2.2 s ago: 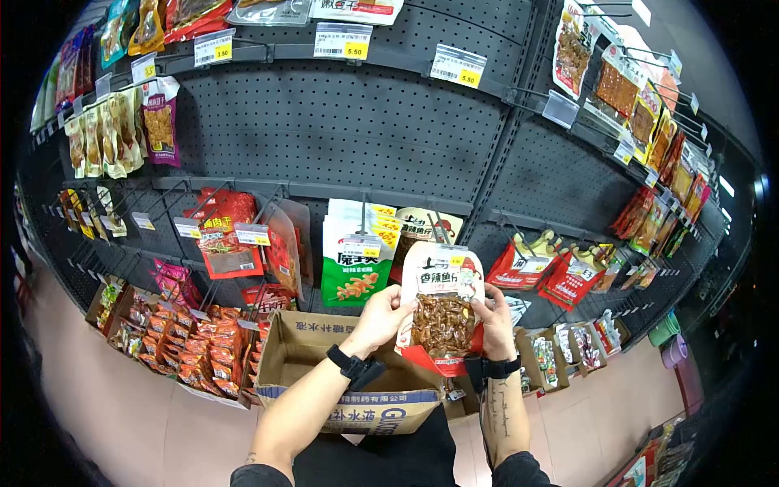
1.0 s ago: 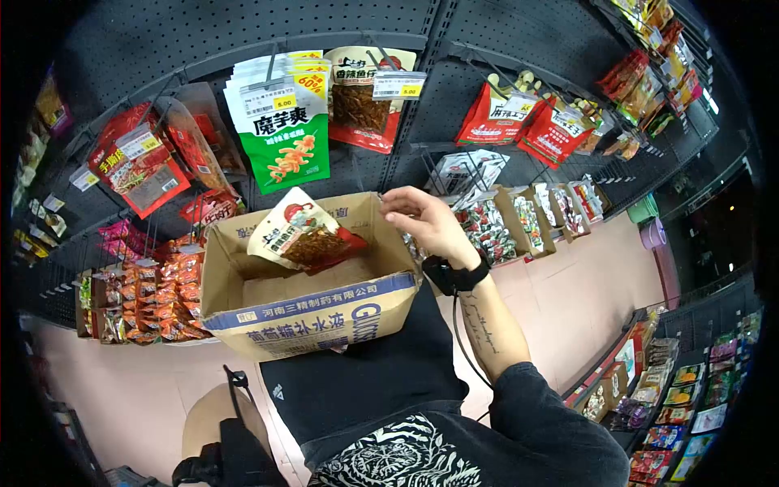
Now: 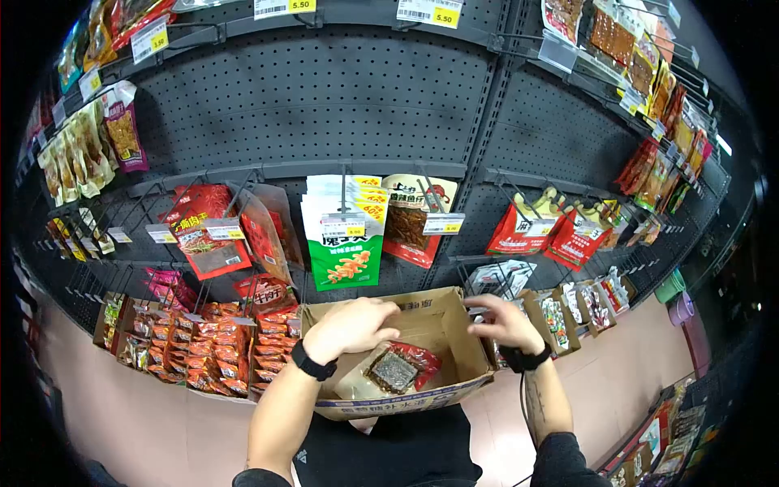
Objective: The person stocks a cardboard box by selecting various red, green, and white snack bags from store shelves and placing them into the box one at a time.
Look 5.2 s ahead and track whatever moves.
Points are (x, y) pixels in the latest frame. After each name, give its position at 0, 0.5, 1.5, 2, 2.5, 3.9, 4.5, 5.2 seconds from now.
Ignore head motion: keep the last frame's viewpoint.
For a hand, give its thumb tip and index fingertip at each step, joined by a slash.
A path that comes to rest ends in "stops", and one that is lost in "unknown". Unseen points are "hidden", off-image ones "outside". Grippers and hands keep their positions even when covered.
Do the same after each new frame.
white and red spicy fish snack bag: (416, 219) (417, 226) (427, 306) (399, 367) stops
green and white konjac snack bag: (344, 243) (344, 243) (344, 243) (344, 243) (343, 255) (358, 330) stops
green and white konjac snack bag: hidden hidden hidden hidden hidden (343, 236) (345, 257) (357, 283)
left hand: (396, 334)/(395, 314) (400, 292)/(392, 281) (403, 328)/(398, 319) (351, 301)/(350, 291) (326, 266)/(308, 246) (323, 266)/(305, 250) (322, 266)/(327, 262) (331, 292)/(337, 290)
right hand: (469, 332)/(468, 302) (433, 233)/(431, 221) (455, 304)/(451, 295) (431, 341)/(415, 323) (374, 267)/(381, 252) (376, 265)/(388, 242) (382, 267)/(380, 262) (413, 282)/(405, 276)

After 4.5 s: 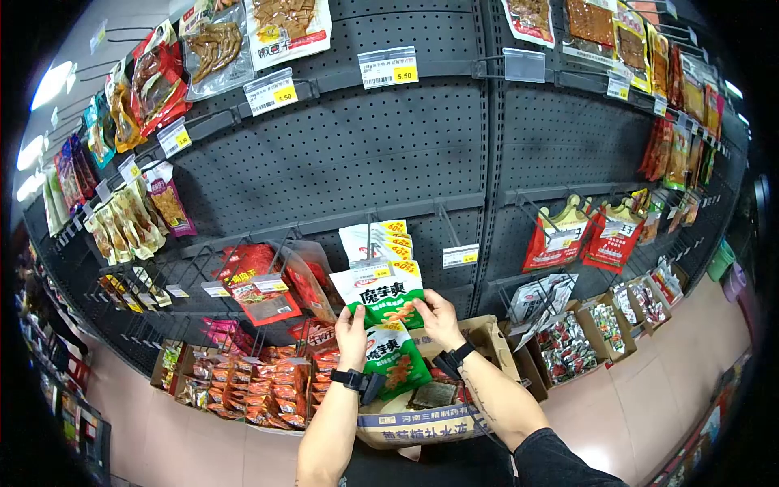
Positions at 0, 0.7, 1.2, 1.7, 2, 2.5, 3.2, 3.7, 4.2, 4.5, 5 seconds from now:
green and white konjac snack bag: (382, 296) (391, 318) (396, 360) (396, 360) (396, 360) (396, 360) hidden hidden hidden hidden hidden
green and white konjac snack bag: (379, 250) (379, 250) (379, 250) (378, 279) (381, 287) (398, 329) (405, 371) stops
green and white konjac snack bag: hidden hidden hidden hidden (380, 268) (380, 268) (380, 268) (383, 273) (383, 294) (388, 307) (384, 331)
left hand: (360, 306)/(365, 303) (364, 328)/(370, 326) (361, 316)/(351, 306) (369, 296)/(346, 282) (374, 299)/(352, 285) (376, 333)/(378, 324) (348, 276)/(332, 264) (370, 282)/(356, 268) (359, 295)/(362, 288) (361, 310)/(366, 306) (349, 317)/(351, 307)
right hand: (415, 301)/(413, 297) (436, 313)/(427, 308) (414, 302)/(418, 291) (398, 307)/(401, 286) (413, 300)/(413, 295) (427, 314)/(423, 312) (410, 288)/(420, 269) (401, 293)/(404, 287) (422, 295)/(419, 290) (430, 312)/(424, 307) (422, 313)/(416, 301)

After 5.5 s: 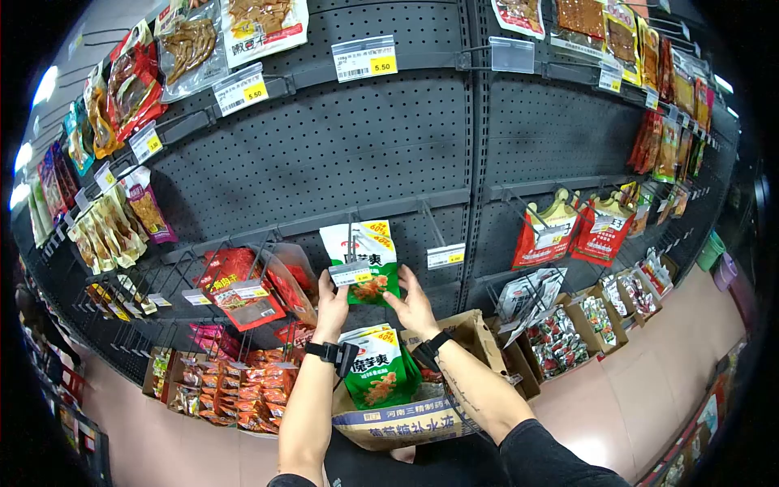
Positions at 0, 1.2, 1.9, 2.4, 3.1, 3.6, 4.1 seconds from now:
green and white konjac snack bag: (362, 263) (373, 300) (383, 370) (392, 374) stops
green and white konjac snack bag: hidden (370, 260) (370, 260) (362, 253) (382, 276) (384, 349) (373, 335)
left hand: (345, 281)/(330, 268) (345, 326)/(347, 326) (339, 351)/(325, 328) (357, 284)/(335, 268) (341, 291)/(344, 283) (335, 346)/(337, 336) (335, 332)/(336, 328)
right hand: (386, 294)/(404, 266) (401, 322)/(398, 313) (401, 327)/(396, 307) (377, 280)/(402, 254) (386, 294)/(388, 279) (396, 354)/(382, 339) (397, 310)/(399, 298)

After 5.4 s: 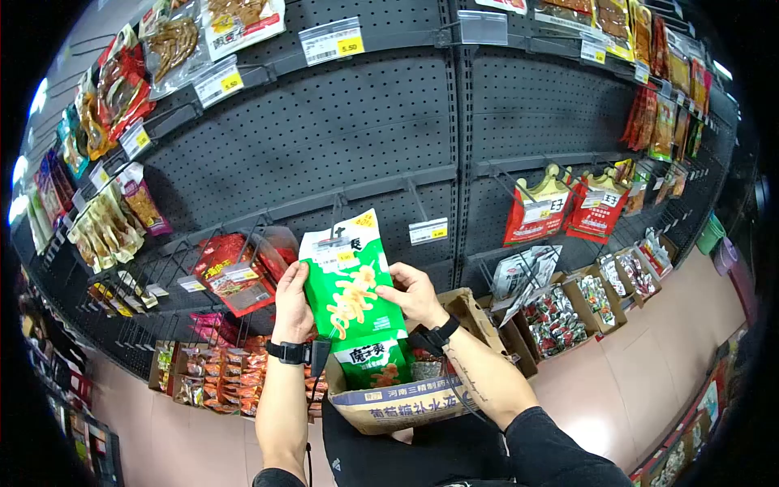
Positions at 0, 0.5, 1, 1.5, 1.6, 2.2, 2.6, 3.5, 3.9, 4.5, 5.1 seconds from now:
green and white konjac snack bag: (352, 282) (380, 336) (368, 347) (372, 342) stops
clear snack bag with red label: (270, 258) (270, 258) (276, 274) (273, 269) (274, 268) (269, 289) (264, 319) (352, 340) (362, 367) stops
clear snack bag with red label: hidden hidden hidden hidden hidden (271, 255) (271, 255) (271, 255) (282, 256) (292, 260) (268, 301)
left hand: (302, 263)/(312, 261) (328, 326)/(323, 315) (276, 276)/(264, 271) (288, 280)/(271, 273) (279, 275)/(257, 269) (259, 294)/(265, 293) (255, 338)/(256, 334) (298, 308)/(289, 301) (293, 266)/(273, 264) (288, 280)/(286, 276) (262, 328)/(266, 322)
right hand: (376, 290)/(375, 279) (393, 309)/(389, 288) (361, 305)/(358, 297) (313, 288)/(309, 286) (306, 287)/(303, 286) (313, 304)/(316, 300) (318, 322)/(317, 318) (360, 318)/(352, 301) (317, 282)/(320, 259) (316, 281)/(321, 275) (310, 314)/(315, 310)

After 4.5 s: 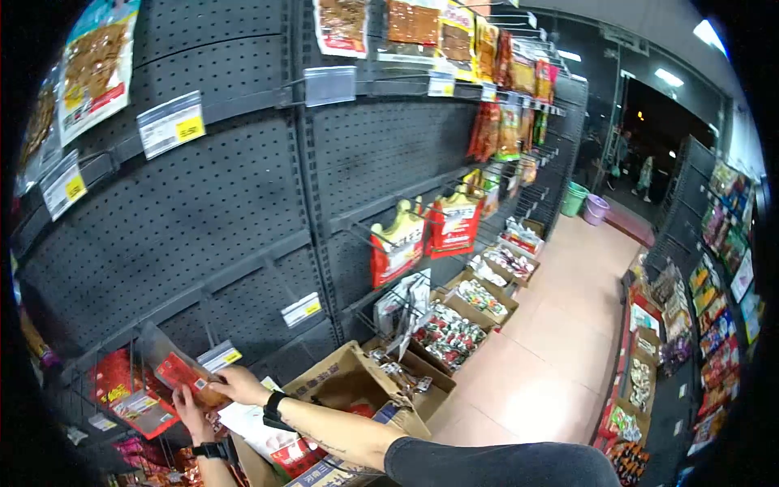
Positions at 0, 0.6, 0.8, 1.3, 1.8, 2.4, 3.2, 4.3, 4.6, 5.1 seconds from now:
cardboard box: (335, 420) (335, 420) (335, 420) (335, 420) (319, 440) outside (269, 483) outside stops
clear snack bag with red label: (180, 369) (179, 422) (196, 439) (263, 445) (259, 463) outside (274, 473) stops
red jerky snack bag: (134, 396) (134, 396) (134, 396) (134, 396) (134, 396) (134, 396) (134, 396) (132, 430) (126, 456) (150, 477)
left hand: (183, 387)/(179, 382) (187, 449)/(186, 442) (191, 462)/(199, 463) (254, 474)/(247, 467) outside unknown
right hand: (211, 385)/(213, 377) (223, 423)/(225, 416) (234, 432)/(240, 427) (298, 440)/(299, 427) (303, 458)/(300, 448) outside outside (158, 422)/(150, 417) (159, 441)/(144, 428) (194, 464)/(181, 456)

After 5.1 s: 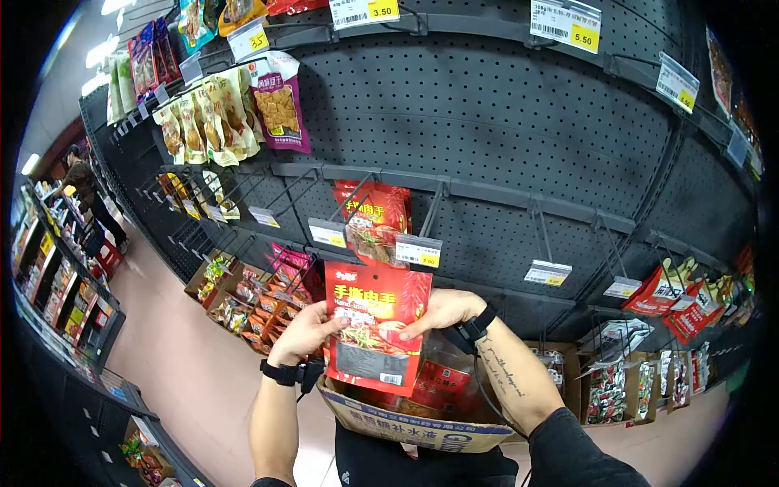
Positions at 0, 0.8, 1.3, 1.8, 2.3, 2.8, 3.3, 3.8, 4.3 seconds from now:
red jerky snack bag: (375, 328) (365, 352) (365, 352) hidden hidden hidden hidden hidden hidden
red jerky snack bag: (375, 223) (365, 234) (354, 273) (364, 346) (364, 346) (364, 346) (364, 346) hidden hidden
red jerky snack bag: hidden hidden (354, 212) (354, 212) (366, 215) (350, 265) (339, 306) (385, 333) (381, 339)
left hand: (347, 320)/(351, 311) (359, 239)/(350, 229) (327, 248)/(331, 238) (349, 261)/(347, 259) (360, 242)/(338, 224) (331, 263)/(332, 257) (306, 308)/(305, 301) (344, 341)/(340, 331) (364, 236)/(343, 218)
right hand: (397, 333)/(386, 315) (384, 275)/(392, 251) (386, 295)/(378, 269) (409, 283)/(411, 282) (393, 238)/(400, 239) (397, 255)/(394, 247) (381, 290)/(374, 282) (422, 336)/(420, 333) (405, 230)/(402, 231)

